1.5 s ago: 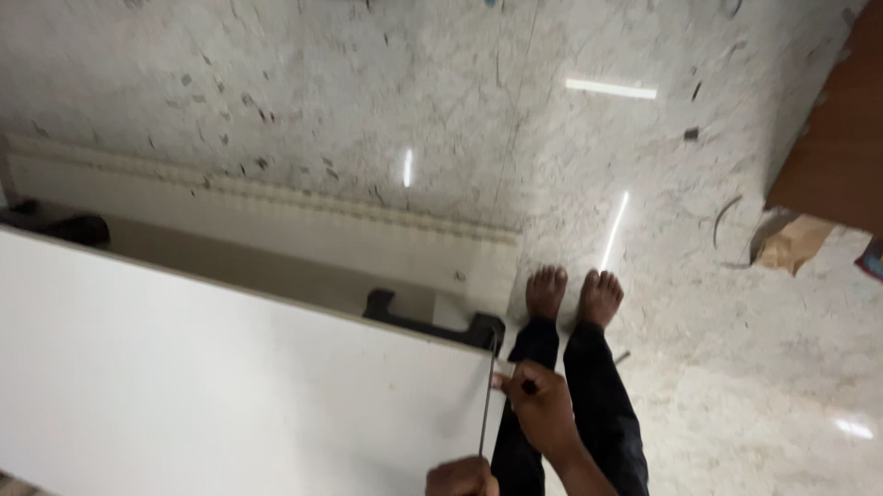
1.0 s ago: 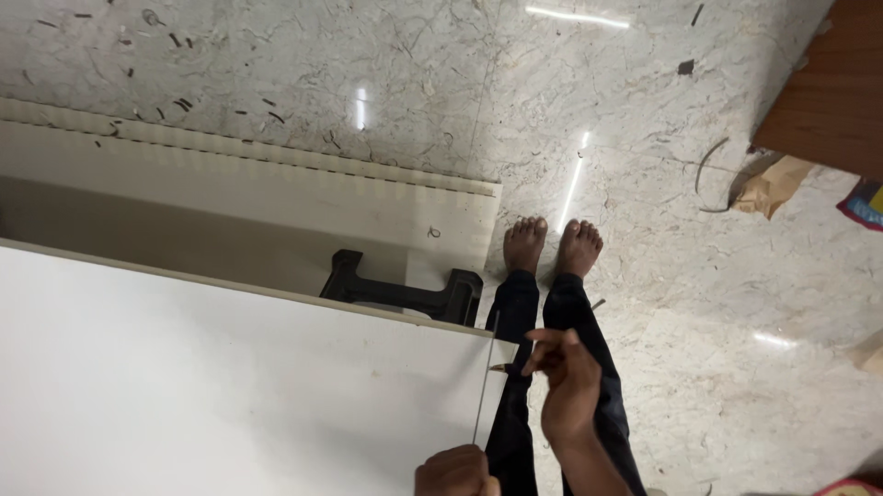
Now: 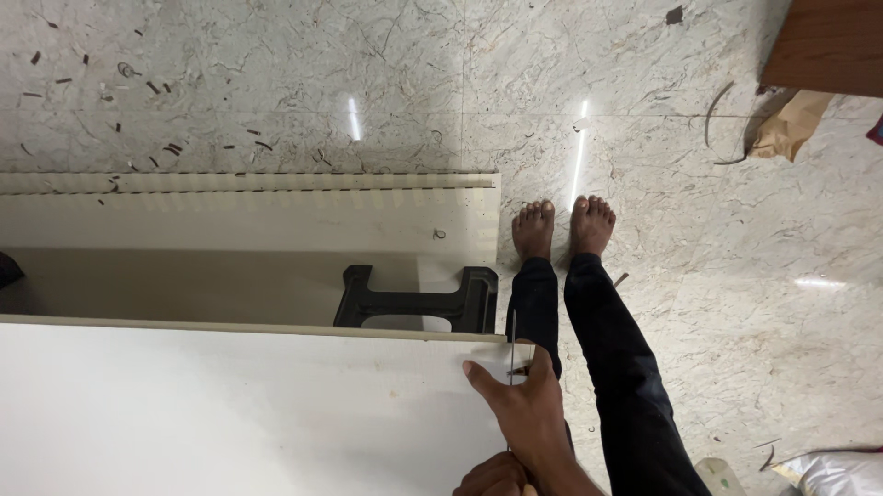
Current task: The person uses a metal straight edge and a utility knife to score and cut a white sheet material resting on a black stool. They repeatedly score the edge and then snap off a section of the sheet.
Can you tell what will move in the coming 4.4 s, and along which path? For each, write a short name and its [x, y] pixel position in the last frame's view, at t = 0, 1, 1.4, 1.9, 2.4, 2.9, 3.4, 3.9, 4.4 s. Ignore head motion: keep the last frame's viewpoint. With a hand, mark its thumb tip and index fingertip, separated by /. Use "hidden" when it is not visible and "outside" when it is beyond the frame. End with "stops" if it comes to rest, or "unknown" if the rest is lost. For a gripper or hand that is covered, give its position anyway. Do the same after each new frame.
flat metal file: [512, 382] [520, 384] [519, 402] [514, 434] [528, 375] [529, 401] [538, 395] [526, 404] [526, 404]
left hand: [531, 473]/outside [546, 467]/[524, 495] [550, 458]/[532, 494] [554, 459]/[533, 494] [552, 455]/[529, 481] [562, 462]/[540, 484] [582, 466]/[557, 481] [563, 470]/outside [555, 474]/outside
right hand: [463, 360]/[507, 358] [475, 365]/[509, 367] [525, 270]/[514, 279] [407, 356]/[449, 349] [406, 362]/[451, 356] [541, 254]/[511, 284] [486, 263]/[477, 319] [465, 276]/[472, 335] [476, 275]/[474, 338]

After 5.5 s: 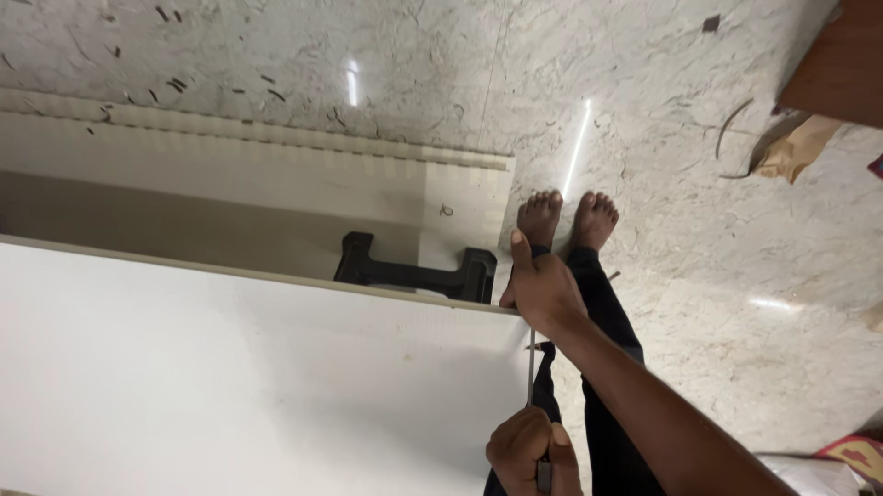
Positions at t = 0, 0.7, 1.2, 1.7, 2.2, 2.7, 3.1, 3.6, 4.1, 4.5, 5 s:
flat metal file: [531, 386] [523, 385] [528, 388] [535, 379] [484, 423] [488, 414] [467, 417] [441, 429] [426, 427] [415, 433] [409, 441]
small white laminate piece: [539, 336] [539, 336] [539, 333] [539, 330] [539, 327] [533, 329] [536, 326] [538, 330] [541, 331] [539, 333] [565, 329]
left hand: [556, 423]/[534, 463] [547, 433]/[522, 466] [559, 434]/[530, 471] [555, 409]/[541, 451] [497, 467]/outside [495, 468]/outside [472, 473]/outside [450, 484]/outside [429, 484]/outside [419, 486]/outside [409, 492]/outside
right hand: [514, 230]/[506, 301] [526, 242]/[510, 308] [535, 241]/[512, 308] [540, 237]/[527, 298] [577, 320]/[560, 295] [543, 327]/[550, 329] [536, 325]/[543, 327] [546, 327]/[553, 334] [540, 320]/[545, 325] [544, 324]/[548, 331] [592, 336]/[592, 333]

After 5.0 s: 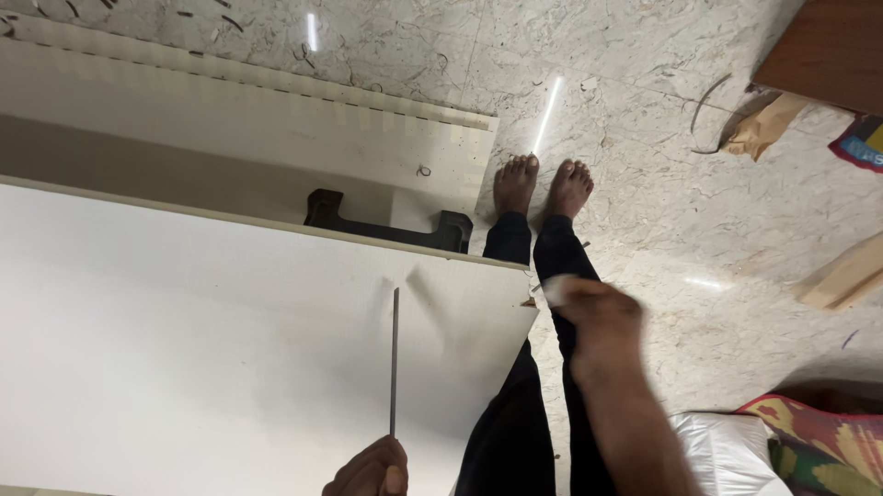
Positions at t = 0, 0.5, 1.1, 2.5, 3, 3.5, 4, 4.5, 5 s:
flat metal file: [393, 404] [422, 398] [489, 404] [515, 392] [527, 395] [517, 387] [515, 379] [517, 395] [464, 396]
left hand: [395, 455]/outside [425, 454]/outside [502, 466]/outside [532, 427]/[515, 460] [562, 445]/[538, 476] [547, 423]/[524, 454] [538, 407]/[524, 441] [547, 436]/[525, 473] [486, 453]/outside
right hand: [586, 295]/[586, 292] [597, 263]/[615, 240] [667, 217]/[658, 212] [469, 289]/[536, 288] [484, 297]/[560, 272] [472, 289]/[547, 273] [469, 279]/[541, 271] [471, 311]/[542, 291] [523, 299]/[539, 297]

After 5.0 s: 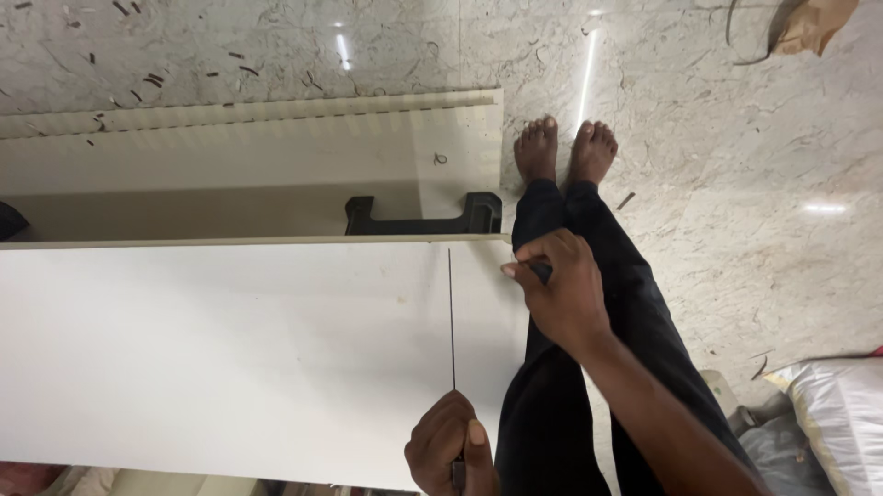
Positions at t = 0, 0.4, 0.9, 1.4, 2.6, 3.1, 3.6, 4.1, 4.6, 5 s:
flat metal file: [453, 364] [473, 366] [440, 366] [441, 369] [425, 378] [435, 392] [431, 401] [429, 415] [450, 326] [445, 313]
left hand: [472, 412]/[461, 464] [497, 411]/[481, 463] [454, 409]/[446, 458] [448, 406]/[442, 452] [433, 424]/[426, 472] [444, 438]/[435, 481] [442, 446]/[434, 492] [444, 463]/outside [488, 400]/[462, 418] [473, 397]/[457, 405]
right hand: [509, 267]/[524, 262] [517, 268]/[525, 275] [510, 263]/[523, 262] [498, 275]/[522, 274] [510, 263]/[522, 259] [517, 265]/[524, 261] [529, 258]/[529, 258] [525, 265]/[530, 264] [561, 182]/[519, 203] [452, 208]/[500, 249]

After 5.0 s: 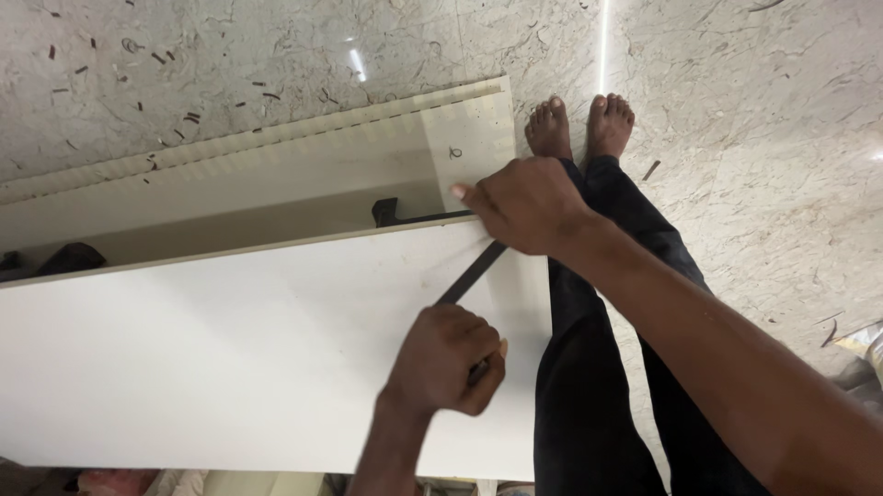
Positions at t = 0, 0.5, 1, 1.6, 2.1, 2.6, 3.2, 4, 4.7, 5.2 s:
flat metal file: [459, 287] [446, 282] [457, 288] [524, 349] [562, 362] [575, 293] [538, 336] [534, 314] [521, 248] [521, 247]
left hand: [493, 361]/[478, 369] [471, 350]/[454, 359] [476, 340]/[444, 360] [536, 395]/[523, 432] [581, 410]/[566, 444] [609, 373]/[602, 399] [574, 378]/[562, 414] [560, 345]/[560, 383] [544, 362]/[551, 386] [541, 362]/[547, 389]
right hand: [458, 190]/[510, 224] [435, 228]/[500, 240] [452, 201]/[471, 191] [532, 245]/[538, 227] [602, 249]/[575, 266] [515, 287]/[534, 265] [585, 245]/[573, 242] [523, 154]/[534, 172] [462, 326]/[513, 320] [462, 324]/[519, 319]

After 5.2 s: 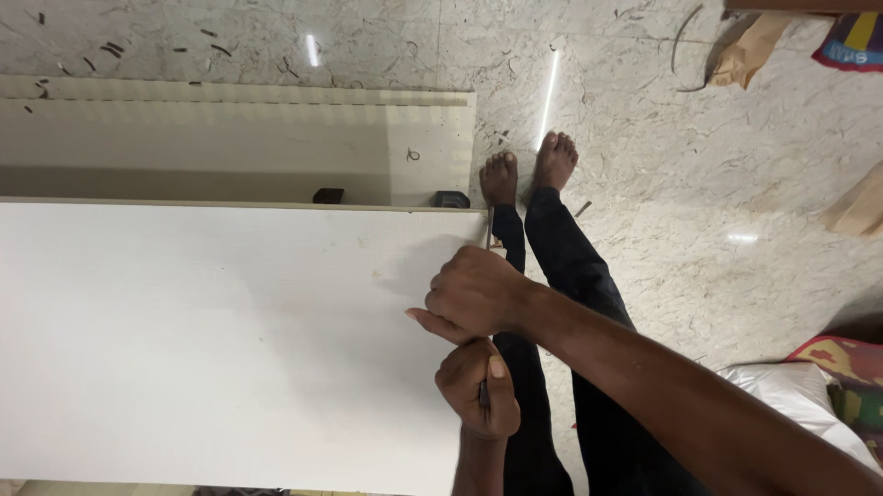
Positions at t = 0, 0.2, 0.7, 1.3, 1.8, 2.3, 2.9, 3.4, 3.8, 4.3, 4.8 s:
flat metal file: [488, 244] [488, 244] [487, 241] [483, 241] [485, 245] [486, 241] [483, 240] [484, 241] [484, 241] [499, 262] [461, 356]
left hand: [496, 357]/[496, 386] [497, 361]/[496, 388] [487, 356]/[486, 385] [482, 357]/[477, 384] [488, 362]/[481, 388] [486, 357]/[478, 385] [476, 353]/[471, 385] [480, 355]/[474, 384] [477, 347]/[478, 377] [500, 400]/[498, 427] [456, 403]/[457, 445]
right hand: [416, 314]/[474, 316] [413, 316]/[468, 318] [413, 306]/[461, 313] [409, 307]/[457, 312] [410, 308]/[455, 313] [410, 303]/[457, 309] [406, 301]/[454, 305] [411, 303]/[456, 306] [414, 301]/[455, 304] [451, 319]/[474, 331] [475, 252]/[500, 242]

